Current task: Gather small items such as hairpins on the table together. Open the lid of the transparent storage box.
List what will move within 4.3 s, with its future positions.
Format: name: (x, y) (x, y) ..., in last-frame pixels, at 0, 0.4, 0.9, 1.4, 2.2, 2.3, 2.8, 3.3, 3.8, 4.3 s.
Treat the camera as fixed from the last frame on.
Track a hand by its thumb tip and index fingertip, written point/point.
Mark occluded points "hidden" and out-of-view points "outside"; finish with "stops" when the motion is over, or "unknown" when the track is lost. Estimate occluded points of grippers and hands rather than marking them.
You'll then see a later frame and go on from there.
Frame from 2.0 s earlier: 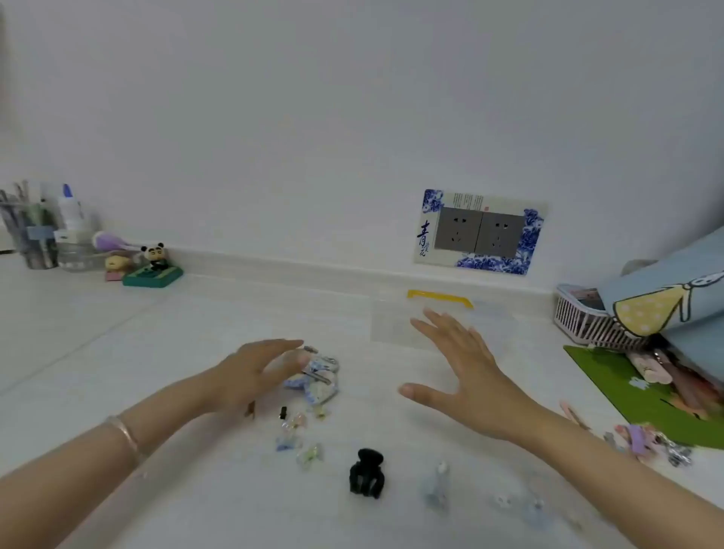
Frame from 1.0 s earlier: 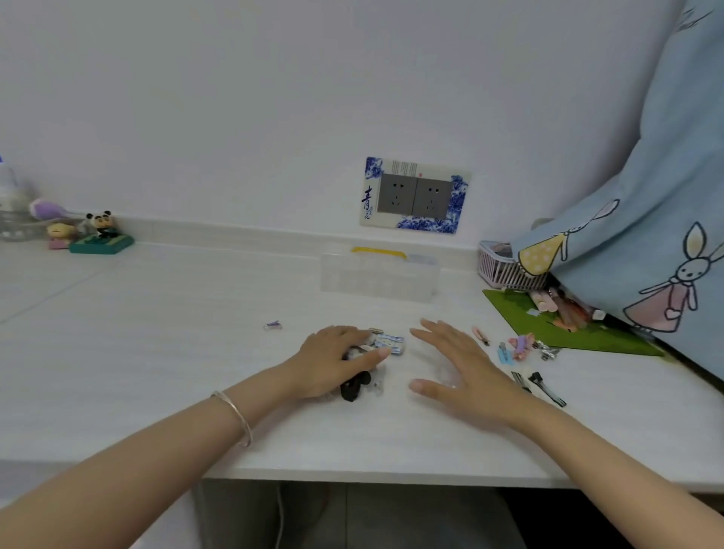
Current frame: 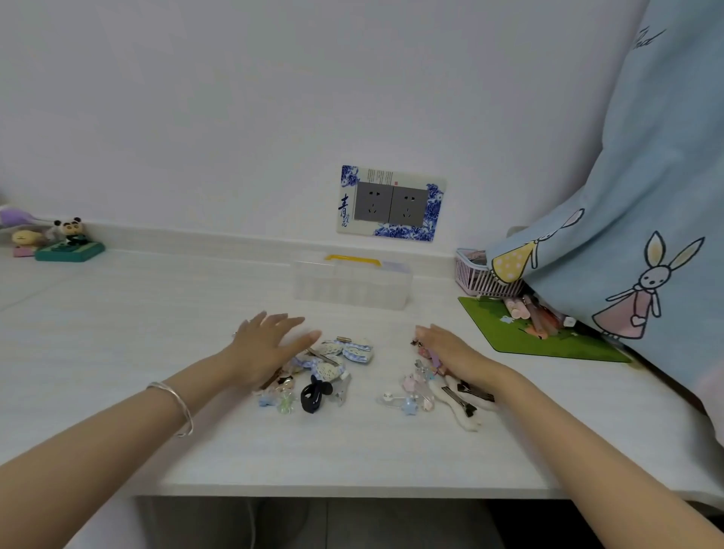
transparent storage box with yellow handle: (352, 283) (352, 283) (352, 283) (352, 283) (352, 283) (352, 283) (353, 280) (353, 302) stops
black claw clip: (315, 394) (315, 394) (328, 392) (332, 400) stops
blue gingham bow clip: (321, 368) (321, 368) (319, 367) (337, 376) (339, 369) (326, 367) stops
pink patterned bow clip: (429, 355) (396, 358) (391, 358) (389, 365) (376, 361) (375, 360) (385, 368) stops
white plush hair clip: (475, 395) (456, 404) hidden hidden (396, 404) stops
white plush hair clip: (456, 404) (449, 409) (419, 405) (376, 401) (382, 409) stops
pink oval hair clip: (399, 344) (375, 345) (373, 349) (374, 352) (362, 346) (361, 346) (355, 342) stops
gold clip with blue mermaid tail: (267, 391) (268, 395) hidden hidden (286, 407) stops
translucent clip with pink star: (416, 388) hidden hidden hidden (364, 431) stops
translucent clip with blue star: (407, 403) (407, 403) (393, 409) hidden hidden hidden hidden hidden hidden hidden
left hand: (317, 344)/(304, 312) (317, 337)/(307, 332) (330, 386)/(311, 337) (342, 434)/(326, 331) (334, 353)/(326, 310) (329, 340)/(321, 296) (337, 285)/(319, 259) (320, 305)/(307, 267) (320, 279)/(318, 260) (327, 255)/(297, 218)
right hand: (411, 328)/(414, 354) (386, 331)/(371, 330) (402, 369)/(397, 346) (370, 397)/(392, 325) (363, 356)/(356, 335) (364, 360)/(349, 342) (378, 284)/(382, 261) (394, 312)/(394, 285) (406, 276)/(406, 268) (380, 293)/(377, 272)

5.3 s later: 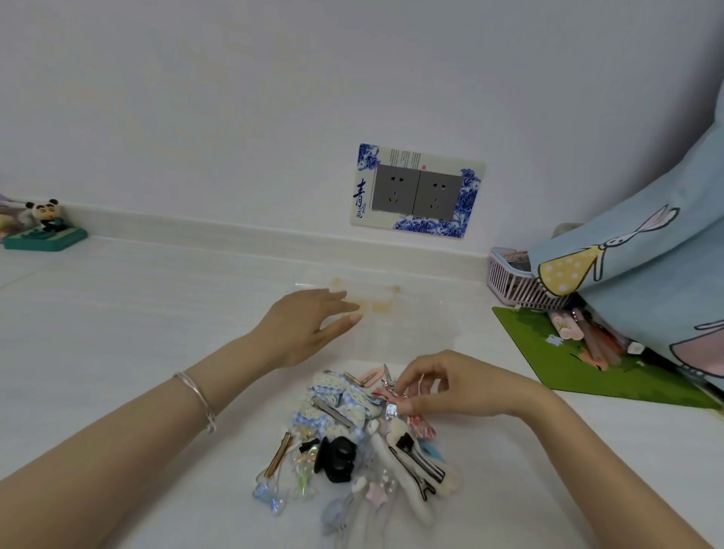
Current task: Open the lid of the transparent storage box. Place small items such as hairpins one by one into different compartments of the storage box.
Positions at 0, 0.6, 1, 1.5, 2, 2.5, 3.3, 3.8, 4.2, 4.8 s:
pink patterned bow clip: (405, 411) (451, 298) (434, 353) stops
white plush hair clip: (421, 457) (421, 457) (421, 457) (421, 457) (433, 458) (450, 305) (438, 327) stops
white plush hair clip: (402, 474) (402, 474) (402, 474) (402, 474) (402, 474) (402, 474) (405, 478) (412, 478) (424, 394) (437, 320)
left hand: (355, 316)/(359, 306) (351, 323)/(361, 317) (353, 326)/(361, 316) (352, 326)/(363, 315) (352, 328)/(361, 318) (353, 329)/(361, 318) (353, 329)/(360, 320) stops
right hand: (395, 409)/(392, 398) (439, 302)/(453, 301) (435, 306)/(432, 314) (405, 420)/(400, 407) (413, 440)/(416, 415) (461, 309)/(461, 300) (387, 480)/(361, 426) (401, 474)/(372, 433) (423, 382)/(425, 358) (441, 319)/(436, 319)

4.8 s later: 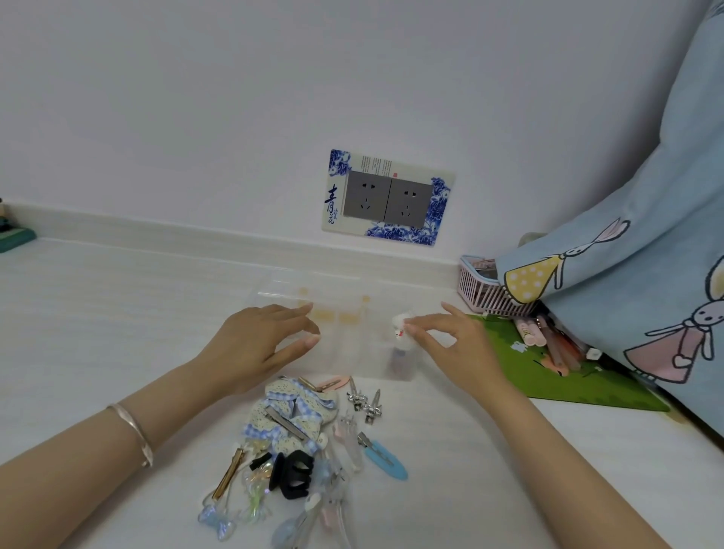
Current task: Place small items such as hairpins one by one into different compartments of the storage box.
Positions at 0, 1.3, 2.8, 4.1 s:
translucent clip with pink star: (335, 517) (335, 517) (335, 517) (359, 413)
left hand: (314, 336)/(323, 332) (314, 336)/(321, 333) (315, 336)/(321, 331) (340, 396)/(353, 353)
right hand: (406, 325)/(401, 326) (346, 442)/(344, 413) (337, 482)/(332, 442) (370, 414)/(364, 393)

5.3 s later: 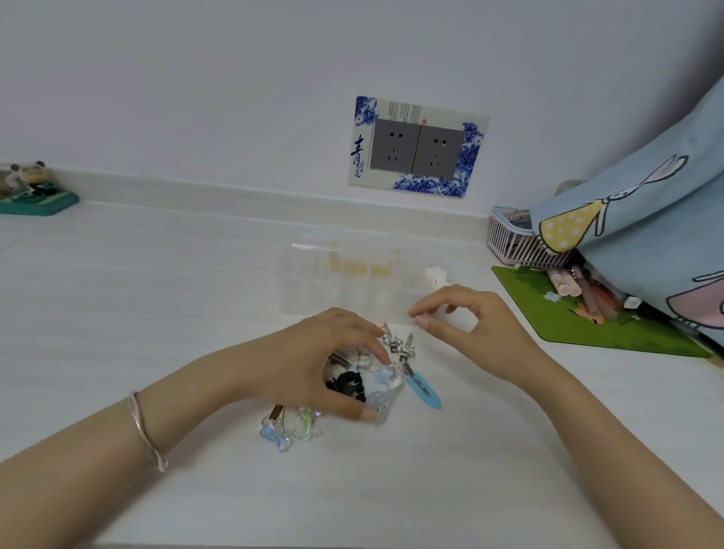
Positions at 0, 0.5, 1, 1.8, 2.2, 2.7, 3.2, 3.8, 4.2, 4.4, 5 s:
blue gingham bow clip: (327, 360) (327, 360) (327, 360) (327, 360) (327, 360) (327, 360) (327, 360) (363, 298) (390, 289) (386, 276) (386, 275)
translucent clip with blue ornament: (379, 402) (382, 391) (362, 331) (415, 268) (413, 286) stops
translucent clip with blue star: (385, 374) (385, 374) (389, 364) (387, 363) (406, 318) (415, 282) (416, 289) stops
left hand: (375, 415)/(396, 361) (387, 406)/(389, 381) (361, 349)/(357, 327) (413, 277)/(407, 265) (376, 263)/(375, 264) (365, 279)/(369, 281) (360, 298)/(371, 282) (356, 314)/(363, 288) (365, 282)/(375, 263) (366, 273)/(379, 250) (341, 277)/(348, 246)
right hand: (416, 321)/(408, 316) (415, 323)/(410, 321) (394, 356)/(388, 342) (387, 371)/(390, 351) (410, 320)/(410, 307) (406, 266)/(405, 268) (388, 344)/(382, 331) (385, 285)/(386, 285) (395, 263)/(372, 268) (391, 269)/(374, 244) (369, 273)/(383, 262)

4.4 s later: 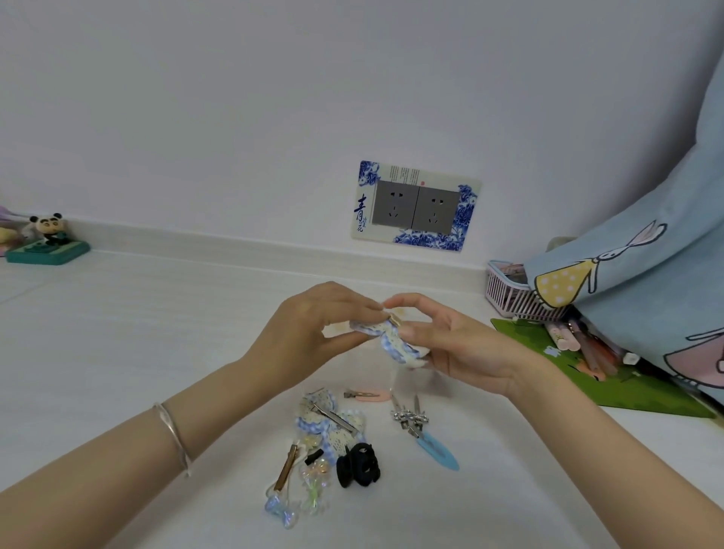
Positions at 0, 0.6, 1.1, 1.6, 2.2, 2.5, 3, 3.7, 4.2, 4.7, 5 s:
blue gingham bow clip: (330, 421) (330, 421) (330, 421) (330, 421) (333, 425) (338, 423) (376, 346) (386, 330) (386, 337) stops
left hand: (374, 335)/(386, 312) (347, 335)/(355, 304) (351, 342)/(358, 322) (352, 349)/(358, 329) (328, 438)/(345, 407) (344, 419)/(349, 394) (372, 338)/(388, 339) (365, 359)/(368, 336) (365, 367)/(369, 340) (380, 388)/(384, 367) (388, 468)/(385, 430)
right hand: (398, 332)/(381, 306) (374, 330)/(386, 318) (394, 318)/(379, 340) (383, 319)/(374, 349) (370, 391)/(348, 407) (360, 410)/(343, 408) (370, 384)/(375, 311) (382, 338)/(380, 315) (386, 343)/(380, 342) (414, 374)/(417, 378) (418, 450)/(423, 438)

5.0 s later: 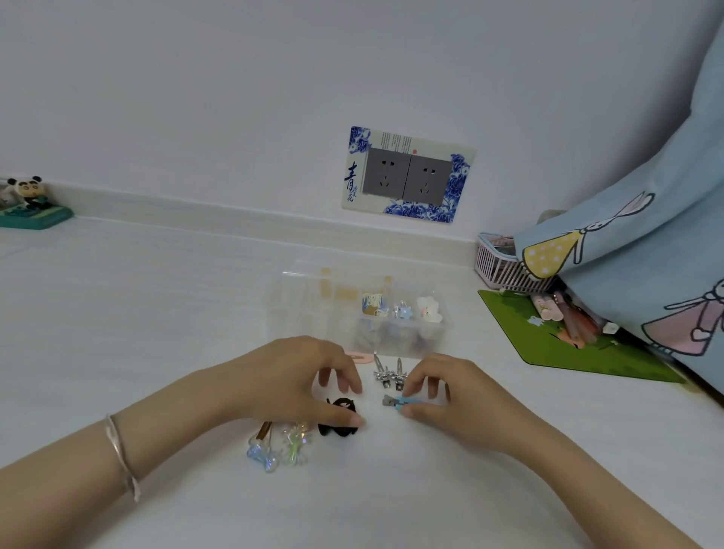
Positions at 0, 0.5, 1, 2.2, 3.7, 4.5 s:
blue oval hair clip: (411, 402) (393, 400) (348, 301) (337, 330) hidden hidden
pink oval hair clip: (359, 358) (359, 358) (359, 358) (352, 283) (337, 335) hidden
left hand: (366, 422)/(366, 389) (355, 410)/(352, 396) (328, 317)/(329, 318) (314, 318)/(328, 306) (318, 325)/(328, 310) (321, 325)/(328, 311)
right hand: (398, 409)/(404, 398) (401, 389)/(378, 377) (358, 291)/(341, 278) (359, 269)/(359, 260) (372, 392)/(378, 379) (386, 358)/(405, 357)

